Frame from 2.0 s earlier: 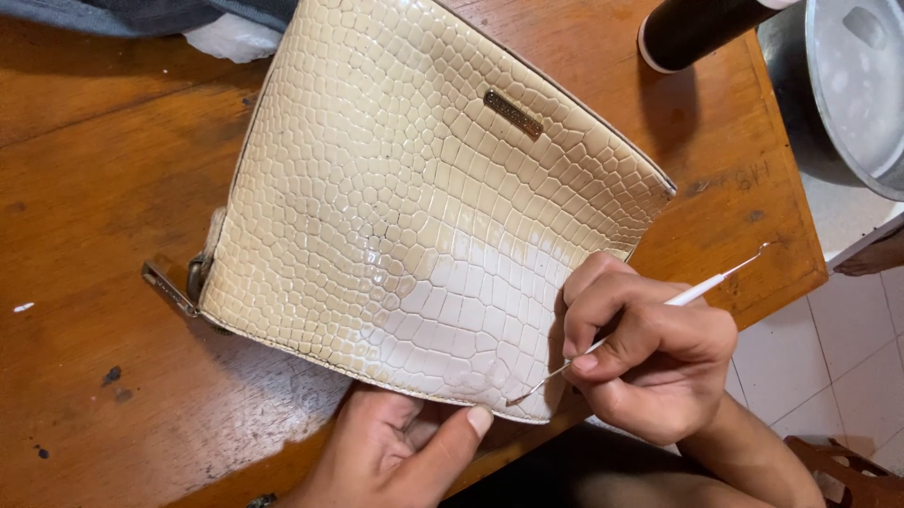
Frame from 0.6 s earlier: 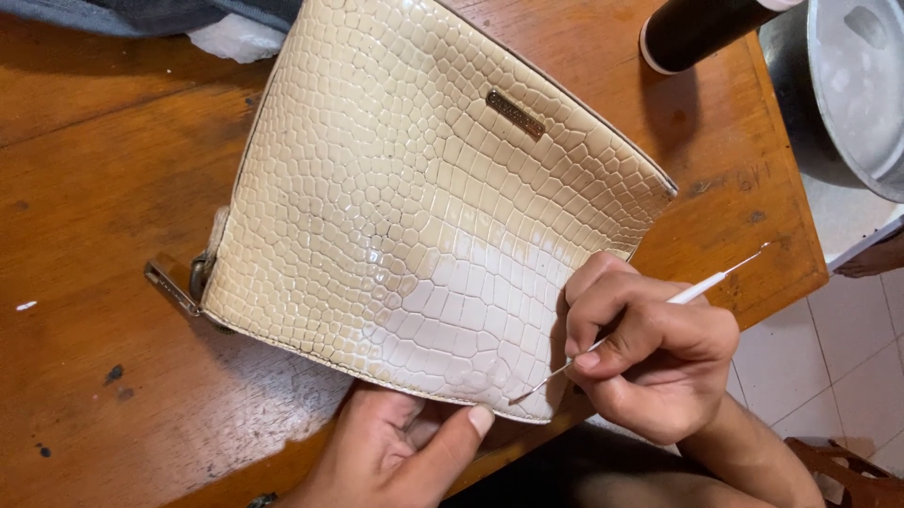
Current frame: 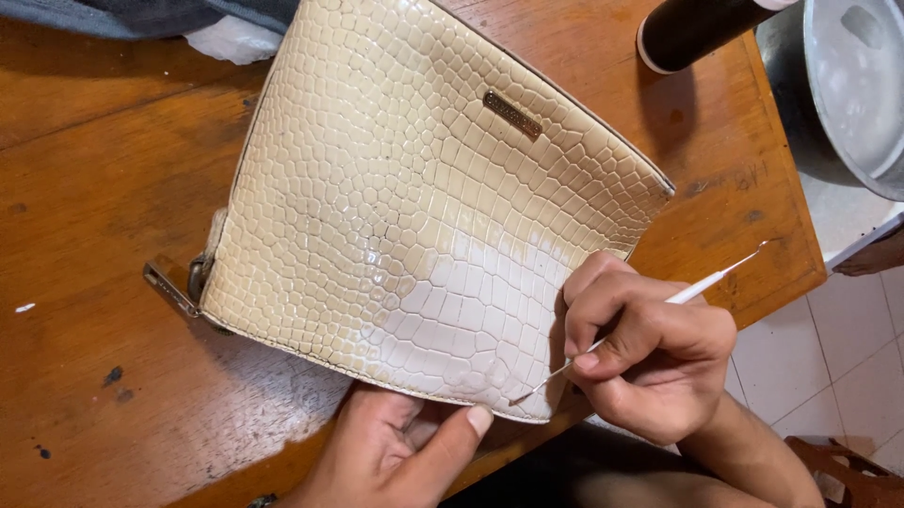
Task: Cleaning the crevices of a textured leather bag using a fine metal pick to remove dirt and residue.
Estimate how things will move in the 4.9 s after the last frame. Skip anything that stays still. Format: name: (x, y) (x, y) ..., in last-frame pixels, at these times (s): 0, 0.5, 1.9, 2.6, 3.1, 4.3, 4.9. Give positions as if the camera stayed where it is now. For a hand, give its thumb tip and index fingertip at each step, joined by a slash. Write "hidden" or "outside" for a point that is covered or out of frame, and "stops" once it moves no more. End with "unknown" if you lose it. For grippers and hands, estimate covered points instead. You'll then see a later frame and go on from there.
white-handled metal pick: (647, 316) (648, 315) (778, 321) (706, 350) (688, 348) (681, 350) (677, 350)
right hand: (572, 357)/(596, 378) (571, 361)/(595, 377) (862, 402)/(815, 330) (781, 352)/(655, 355) (632, 379)/(632, 375) (619, 379)/(619, 383) (617, 380)/(615, 379)

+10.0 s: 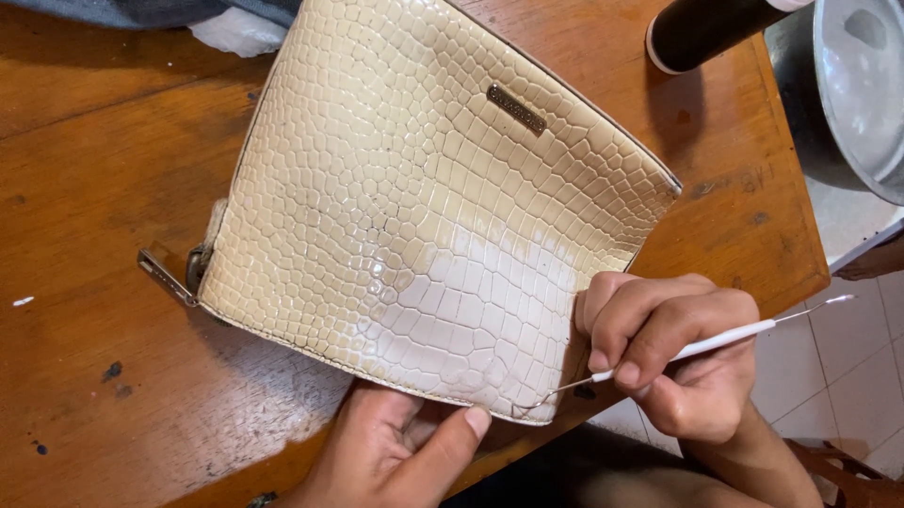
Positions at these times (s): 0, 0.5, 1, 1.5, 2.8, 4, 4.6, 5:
right hand: (620, 378)/(627, 390) (622, 378)/(627, 386) (622, 381)/(622, 386) (626, 385)/(623, 388) (622, 381)/(624, 387) (629, 394)/(620, 388) stops

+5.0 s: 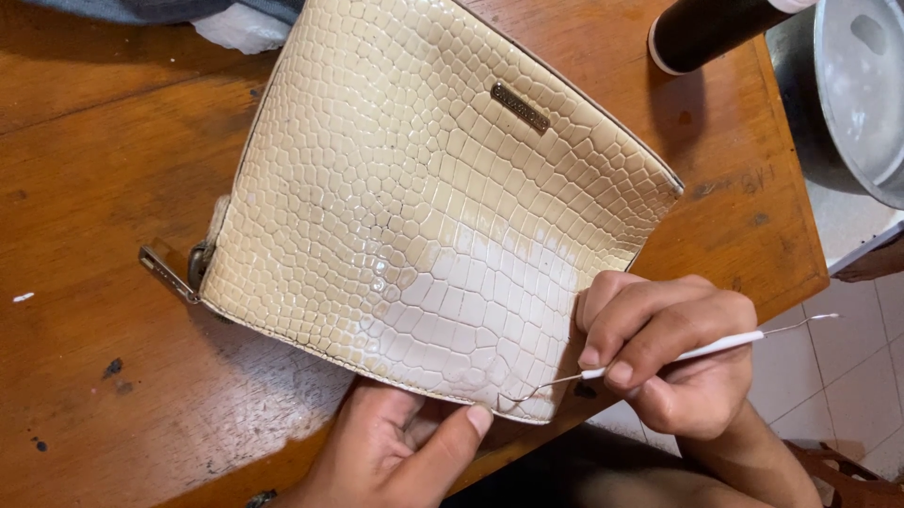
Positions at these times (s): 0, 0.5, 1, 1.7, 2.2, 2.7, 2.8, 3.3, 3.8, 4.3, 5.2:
right hand: (630, 393)/(616, 389) (618, 396)/(610, 395) (620, 394)/(611, 393) (622, 393)/(617, 394) (621, 381)/(615, 382) (624, 381)/(618, 382) (627, 387)/(619, 387) (628, 380)/(620, 381) (627, 389)/(620, 385) (628, 374)/(625, 377) (624, 371)/(624, 376)

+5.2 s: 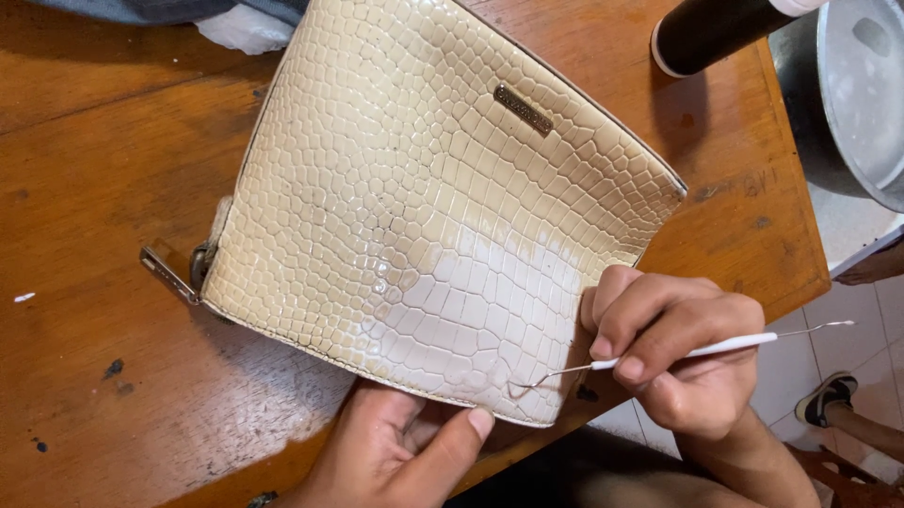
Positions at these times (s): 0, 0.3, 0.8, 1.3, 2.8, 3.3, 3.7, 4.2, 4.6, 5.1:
white-handled metal pick: (684, 351) (685, 352) (681, 359) (688, 350) (693, 356) (679, 357) (681, 364) (651, 367) (677, 360) (672, 368)
right hand: (626, 375)/(626, 380) (630, 381)/(624, 383) (627, 387)/(627, 391) (631, 375)/(628, 379) (628, 374)/(640, 369) (619, 370)/(629, 363) (617, 382)/(631, 377) (586, 380)/(605, 371) (620, 375)/(632, 364) (608, 381)/(628, 384)

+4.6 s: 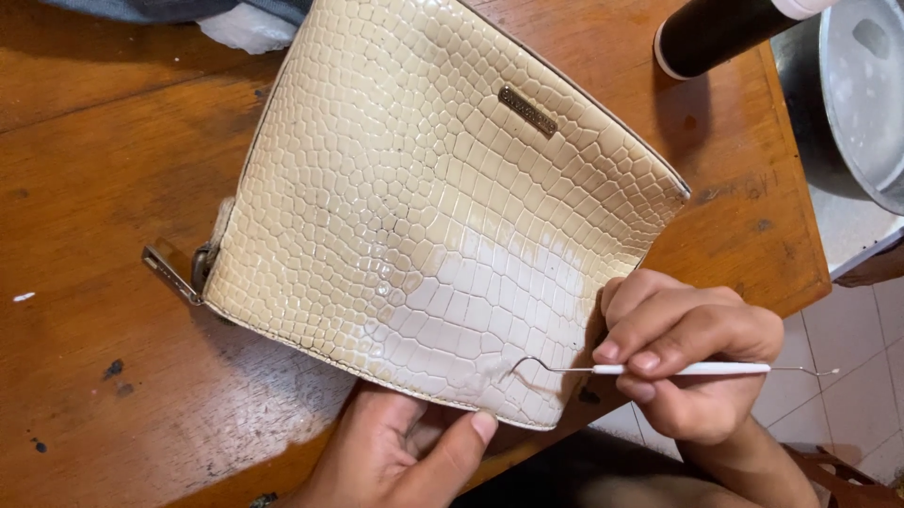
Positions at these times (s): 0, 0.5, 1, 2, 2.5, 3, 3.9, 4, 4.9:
cream crocodile-textured leather bag: (435, 214) (436, 216) (435, 216) (435, 216) (435, 215) (434, 215) (436, 216) (435, 217) (456, 219)
white-handled metal pick: (682, 368) (677, 376) (673, 376) (676, 377) (675, 378) (671, 375) (670, 375) (665, 376) (682, 346)
left hand: (486, 422)/(498, 344) (487, 421)/(500, 347) (485, 420)/(497, 342) (486, 422)/(502, 349) (484, 422)/(502, 351) (487, 422)/(503, 357) (486, 423)/(505, 354) (486, 423)/(506, 359) (478, 435)/(511, 376)
right hand: (625, 382)/(637, 371) (613, 388)/(633, 391) (610, 391)/(629, 389) (613, 393)/(638, 398) (612, 396)/(635, 397) (609, 394)/(630, 394) (607, 393)/(630, 394) (609, 399)/(625, 391) (626, 380)/(620, 373)

